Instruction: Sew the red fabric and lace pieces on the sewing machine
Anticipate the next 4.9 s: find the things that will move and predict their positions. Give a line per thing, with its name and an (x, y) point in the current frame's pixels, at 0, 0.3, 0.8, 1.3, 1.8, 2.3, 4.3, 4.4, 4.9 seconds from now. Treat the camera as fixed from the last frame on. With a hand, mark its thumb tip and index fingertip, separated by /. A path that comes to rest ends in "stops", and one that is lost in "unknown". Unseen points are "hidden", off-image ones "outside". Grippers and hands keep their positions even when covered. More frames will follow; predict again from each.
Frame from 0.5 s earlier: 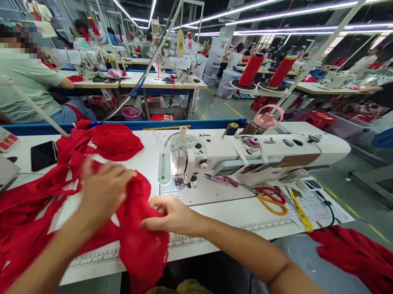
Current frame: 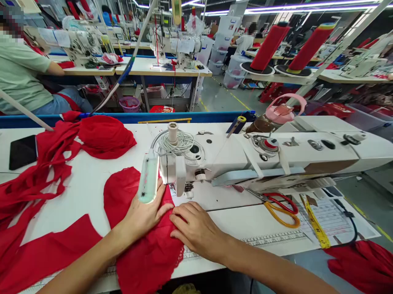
red bra band with attached lace cup: (150, 245) (148, 233) (151, 238) (150, 249) (150, 250) (153, 248) (143, 230) (144, 239) (139, 224)
right hand: (171, 232)/(172, 221) (171, 219)/(171, 208) (171, 221)/(171, 208) (172, 227)/(172, 215) (173, 225)/(172, 215) (177, 204)/(176, 197) (180, 209)/(175, 204) (178, 210)/(172, 207) (137, 203)/(135, 207)

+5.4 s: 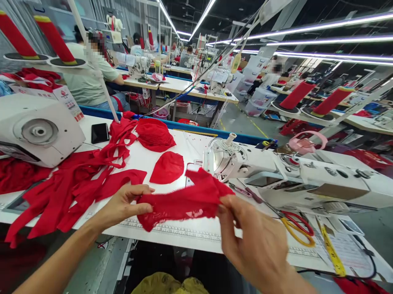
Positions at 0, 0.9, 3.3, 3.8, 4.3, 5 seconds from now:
red bra band with attached lace cup: (181, 203) (201, 202) (254, 207) (191, 217) (178, 243) (184, 238)
left hand: (156, 206)/(153, 203) (181, 203)/(190, 204) unknown
right hand: (220, 203)/(219, 198) (253, 220)/(243, 217) unknown

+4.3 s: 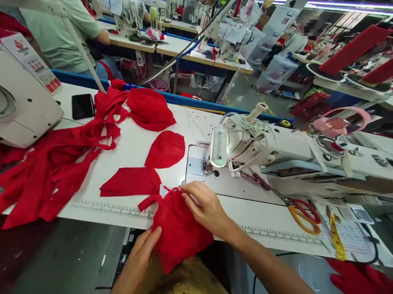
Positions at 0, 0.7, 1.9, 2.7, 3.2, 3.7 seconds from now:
red bra band with attached lace cup: (177, 225) (183, 220) (176, 215) (193, 225) (214, 218) (220, 204)
left hand: (158, 226)/(161, 225) (180, 205)/(176, 215) (191, 195)/(185, 189) (171, 145)/(165, 145) (195, 181)/(197, 180) (193, 179)/(193, 184)
right hand: (185, 196)/(177, 194) (197, 199)/(198, 198) (188, 190)/(201, 195) (210, 210)/(222, 212) (223, 189)/(223, 188) (251, 216)/(238, 212)

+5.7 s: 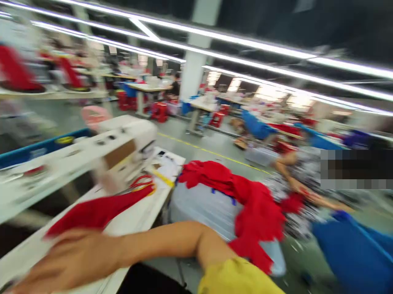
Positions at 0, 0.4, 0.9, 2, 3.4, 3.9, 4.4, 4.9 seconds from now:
red bra band with attached lace cup: hidden (57, 266) (80, 245) (67, 250) hidden hidden hidden hidden

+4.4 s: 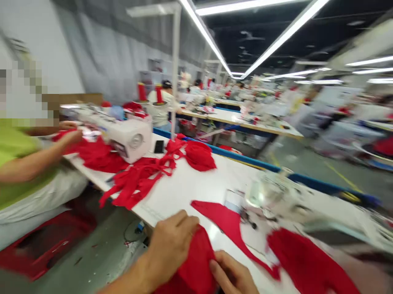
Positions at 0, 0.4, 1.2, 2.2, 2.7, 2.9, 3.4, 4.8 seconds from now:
red bra band with attached lace cup: (295, 257) (295, 257) (301, 266) (303, 267) (310, 273) (313, 275) (315, 278) (303, 263)
red lace cup piece: (193, 265) (216, 227) (214, 233) (220, 235) (223, 228) (224, 226) (221, 226) (224, 213)
left hand: (190, 223)/(201, 226) (234, 205)/(233, 207) (237, 212)/(230, 214) (240, 215)/(237, 215) (243, 223)/(248, 218) (242, 222)/(247, 215) (239, 222)/(245, 215) (240, 238)/(242, 229)

